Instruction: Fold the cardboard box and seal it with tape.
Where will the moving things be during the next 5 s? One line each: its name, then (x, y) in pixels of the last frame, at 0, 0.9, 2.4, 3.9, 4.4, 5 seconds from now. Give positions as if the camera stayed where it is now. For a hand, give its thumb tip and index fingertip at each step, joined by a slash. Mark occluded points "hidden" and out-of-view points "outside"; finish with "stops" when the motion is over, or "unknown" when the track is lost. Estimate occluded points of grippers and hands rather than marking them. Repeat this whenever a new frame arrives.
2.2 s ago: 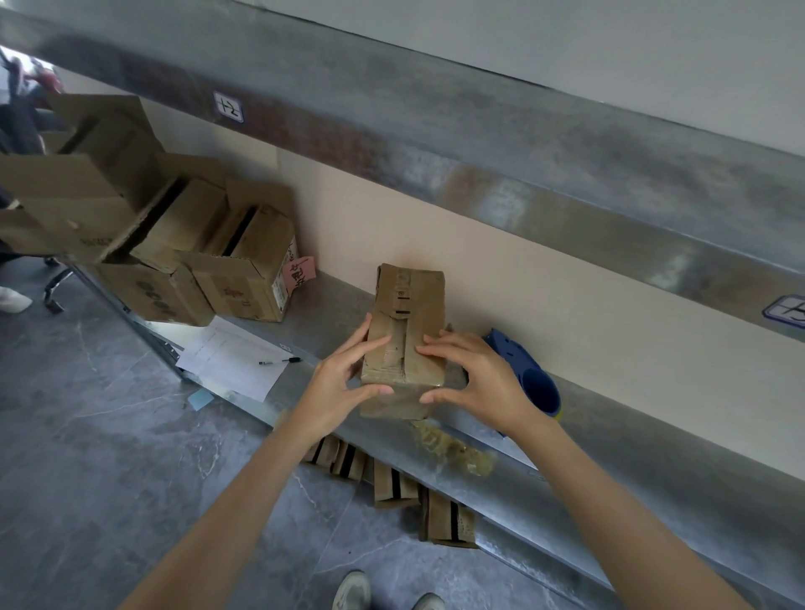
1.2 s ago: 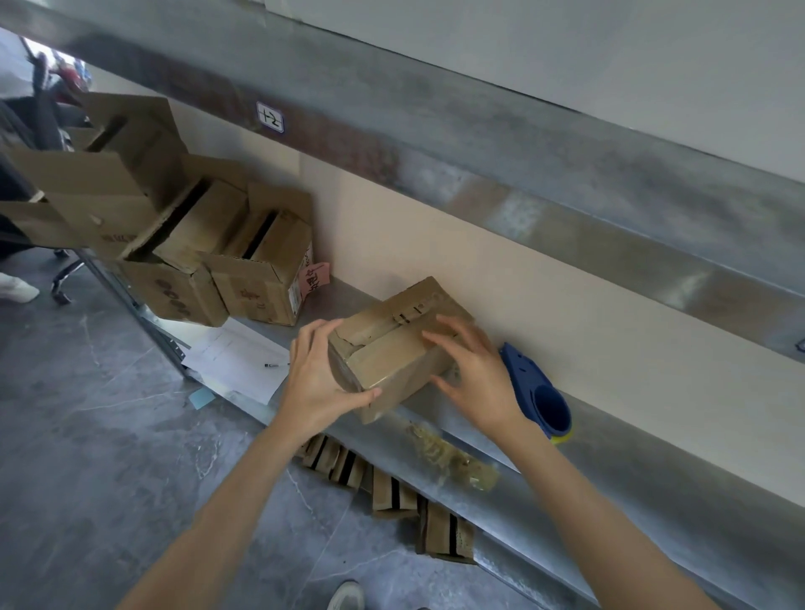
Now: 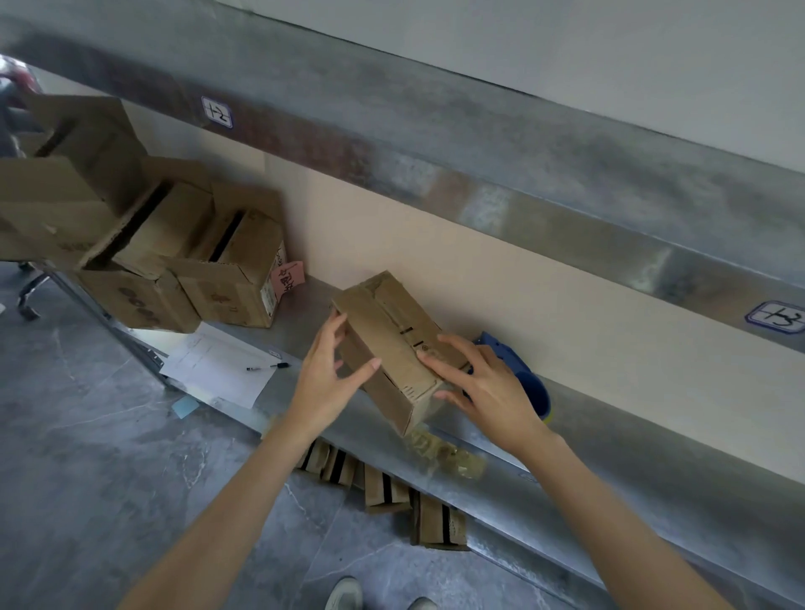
blue tape dispenser: (516, 376) (516, 376) (494, 383) (513, 364) (511, 375) (477, 433)
left hand: (380, 362)/(351, 310) (399, 360)/(390, 309) (410, 396)/(393, 338) (411, 397)/(393, 343) (413, 392)/(401, 358) (391, 363)/(404, 338)
right hand: (435, 390)/(423, 348) (417, 395)/(413, 341) (487, 394)/(497, 361) (496, 379)/(489, 340) (499, 378)/(485, 357) (462, 421)/(451, 401)

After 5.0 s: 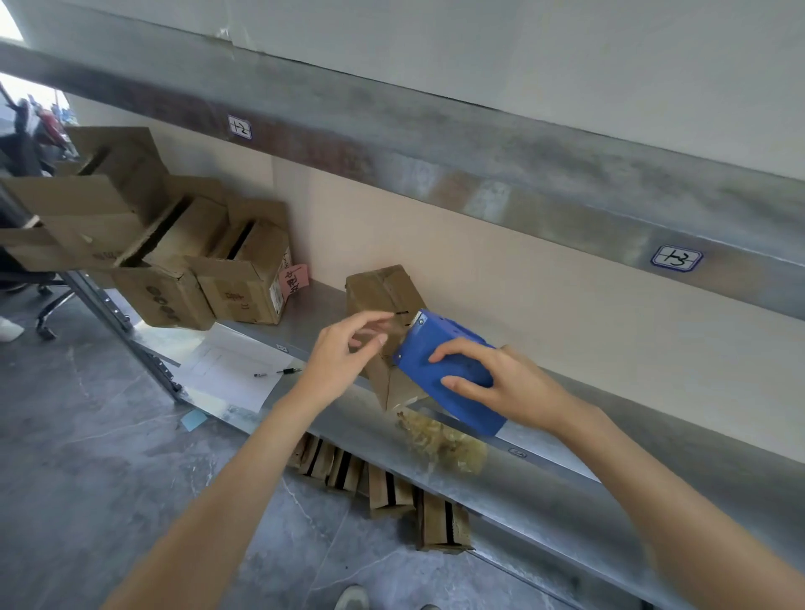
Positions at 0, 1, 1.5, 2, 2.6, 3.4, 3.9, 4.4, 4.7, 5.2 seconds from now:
blue tape dispenser: (452, 372) (438, 403) (459, 404) (474, 412) (466, 401) (462, 399) (459, 396) stops
left hand: (384, 336)/(395, 315) (378, 366)/(398, 362) (366, 362)/(370, 356) (367, 369)/(378, 351) (375, 362)/(387, 342) (373, 350)/(381, 345) (376, 361)/(378, 348) (378, 363)/(376, 350) (374, 354)/(377, 348) (392, 380)/(387, 346)
right hand: (445, 378)/(435, 362) (431, 418)/(417, 392) (447, 415)/(430, 391) (465, 421)/(447, 400) (459, 409)/(443, 388) (452, 406)/(437, 383) (448, 405)/(433, 383) (445, 402)/(430, 378) stops

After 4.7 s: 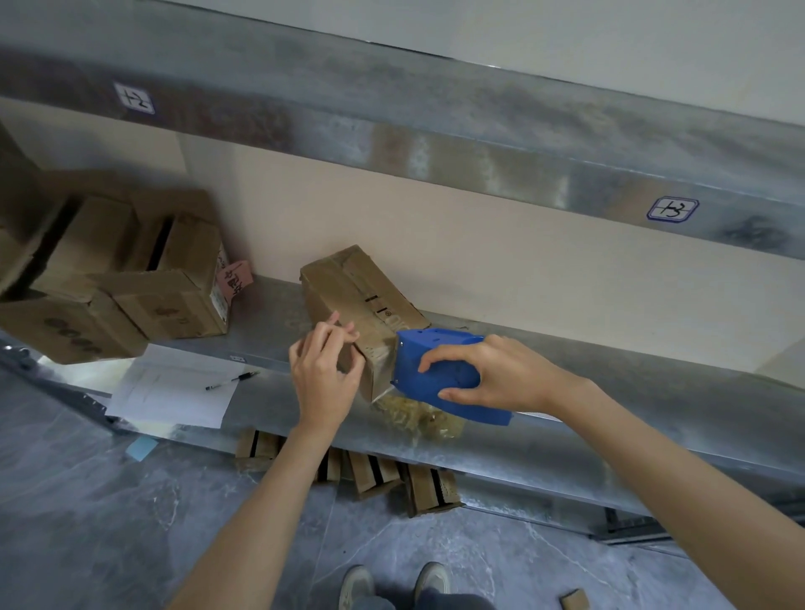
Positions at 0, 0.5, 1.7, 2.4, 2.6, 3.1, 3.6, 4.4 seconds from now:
blue tape dispenser: (450, 375) (449, 378) (457, 373) (429, 370) (441, 363) (522, 338) (506, 334) (450, 321)
left hand: (350, 350)/(353, 343) (377, 375)/(364, 339) (373, 376)/(357, 340) (347, 373)/(336, 335) (354, 368)/(336, 334) stops
right hand: (440, 385)/(421, 364) (436, 386)/(424, 367) (444, 384)/(423, 367) (414, 384)/(379, 360) (427, 378)/(389, 358) (511, 352)/(478, 329) (493, 345)/(460, 324) (439, 363)/(416, 327)

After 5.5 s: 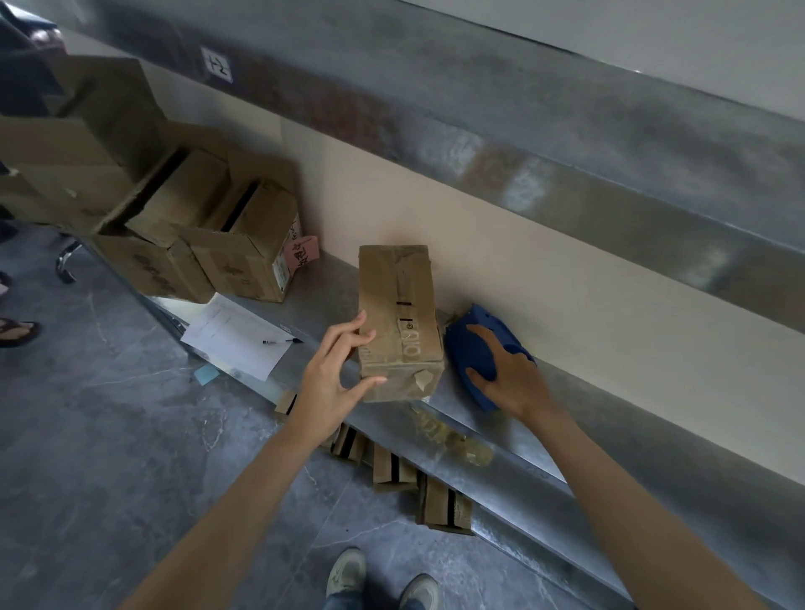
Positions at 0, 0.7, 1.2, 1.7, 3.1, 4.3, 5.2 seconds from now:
left hand: (390, 376)/(375, 336) (389, 378)/(377, 335) (391, 369)/(377, 333) (377, 356)/(375, 333) (360, 343)/(363, 313) (392, 355)/(362, 300) (396, 368)/(368, 302)
right hand: (469, 365)/(472, 321) (408, 386)/(412, 321) (406, 366)/(414, 328) (418, 350)/(417, 317) (457, 338)/(440, 316) (409, 346)/(427, 298) (413, 365)/(432, 301)

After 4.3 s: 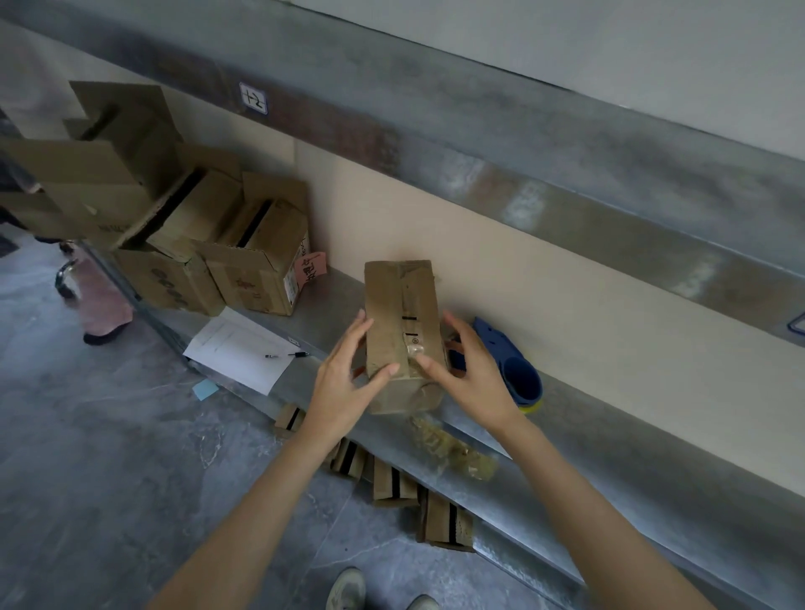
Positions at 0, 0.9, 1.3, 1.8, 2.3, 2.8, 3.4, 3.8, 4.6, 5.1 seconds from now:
small closed cardboard box: (404, 336) (406, 336) (408, 336) (407, 333) (405, 335) (400, 333) (361, 310) (351, 308) (379, 317) (381, 315)
left hand: (403, 365)/(373, 313) (407, 377)/(378, 315) (409, 374)/(379, 313) (418, 381)/(402, 320) (416, 374)/(411, 323) (385, 370)/(372, 315) (315, 320)/(305, 288) (330, 336)/(309, 277) (370, 289)/(346, 258) (370, 292)/(369, 270)
right hand: (419, 356)/(435, 311) (423, 375)/(441, 313) (426, 376)/(442, 317) (404, 375)/(413, 319) (412, 358)/(416, 315) (414, 364)/(408, 329) (365, 345)/(356, 318) (373, 307)/(388, 286) (411, 306)/(432, 297) (409, 302)/(418, 285)

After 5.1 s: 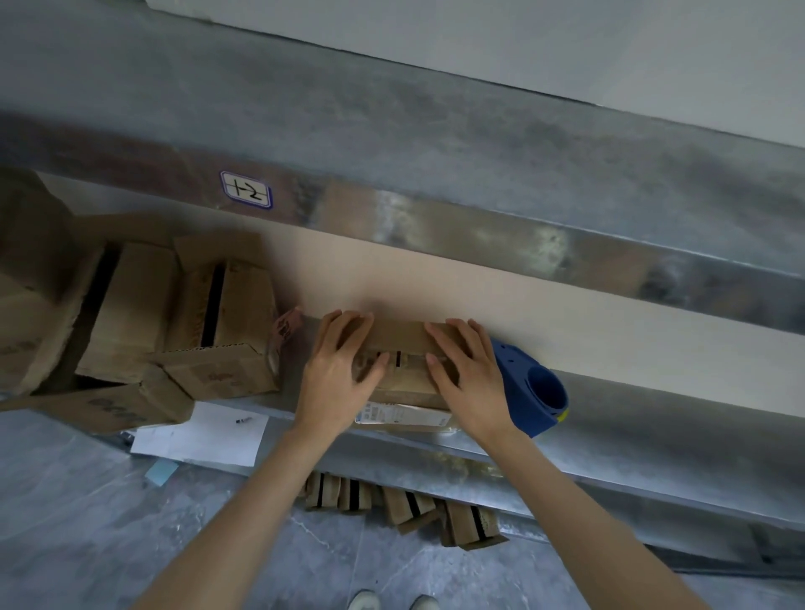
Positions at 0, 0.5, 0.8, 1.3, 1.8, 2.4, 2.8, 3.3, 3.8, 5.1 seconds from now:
small closed cardboard box: (402, 372) (403, 377) (402, 376) (401, 375) (405, 373) (400, 374) (401, 379) (403, 375) (513, 375) outside
left hand: (386, 352)/(370, 323) (385, 363)/(362, 322) (383, 362)/(359, 329) (382, 364)/(362, 328) (395, 373)/(388, 332) (382, 391)/(362, 318) (369, 395)/(332, 334) (367, 389)/(335, 327) (460, 384)/(436, 303) outside
right hand: (434, 353)/(429, 326) (432, 361)/(438, 328) (429, 365)/(435, 335) (432, 368)/(436, 337) (425, 370)/(415, 331) (425, 383)/(447, 331) (433, 396)/(472, 337) (434, 394)/(473, 339) (550, 398)/(601, 343) outside

